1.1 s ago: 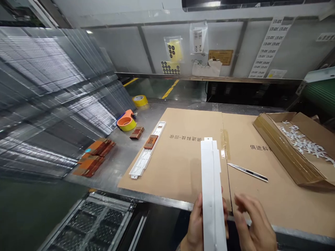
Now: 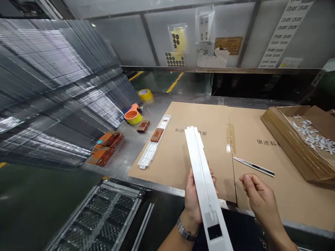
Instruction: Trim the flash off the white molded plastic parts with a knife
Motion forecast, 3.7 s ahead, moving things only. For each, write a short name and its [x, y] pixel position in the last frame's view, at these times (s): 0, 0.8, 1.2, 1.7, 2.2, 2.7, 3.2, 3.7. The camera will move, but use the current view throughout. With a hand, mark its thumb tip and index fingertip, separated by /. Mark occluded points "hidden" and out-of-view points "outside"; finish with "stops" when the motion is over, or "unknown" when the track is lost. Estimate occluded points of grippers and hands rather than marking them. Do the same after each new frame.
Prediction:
long white plastic panel with square cutout: [205, 186] [195, 184] [188, 179] [185, 174] [188, 170] [190, 171] [184, 173] [184, 175]
slim utility knife: [254, 166] [247, 165] [248, 195] [226, 220] [235, 211] [241, 209] [228, 219] [223, 221]
left hand: [196, 168]/[208, 162] [182, 163]/[192, 156] [175, 159]/[183, 151] [172, 158]/[180, 146] [176, 156]/[186, 147] [177, 155]/[189, 148] [172, 157]/[178, 148] [172, 158]/[175, 147]
right hand: [245, 177]/[241, 183] [251, 167]/[249, 168] [250, 198]/[245, 194] [228, 225]/[236, 242] [221, 212]/[224, 199] [228, 202]/[220, 203] [232, 218]/[230, 233] [225, 223]/[229, 240]

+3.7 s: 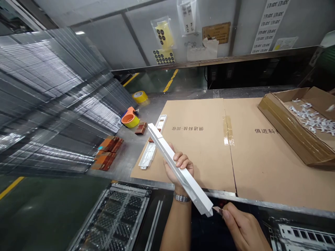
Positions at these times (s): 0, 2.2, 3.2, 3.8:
long white plastic panel with square cutout: [181, 171] [185, 167] [170, 166] [170, 165]
slim utility knife: [220, 212] [237, 209] [236, 190] [235, 191]
left hand: [167, 156]/[170, 145] [170, 154]/[180, 143] [176, 162]/[172, 161] [175, 162]/[171, 160]
right hand: [223, 213]/[229, 229] [236, 211]/[227, 209] [239, 199]/[235, 186] [238, 200]/[235, 187]

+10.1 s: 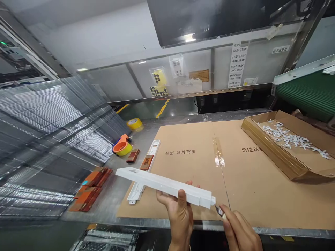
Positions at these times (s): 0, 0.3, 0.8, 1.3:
slim utility knife: [221, 213] [220, 214] [220, 214] [230, 205]
right hand: [225, 224]/[218, 205] [224, 224]/[219, 206] [223, 225]/[218, 206] [231, 220]/[229, 202]

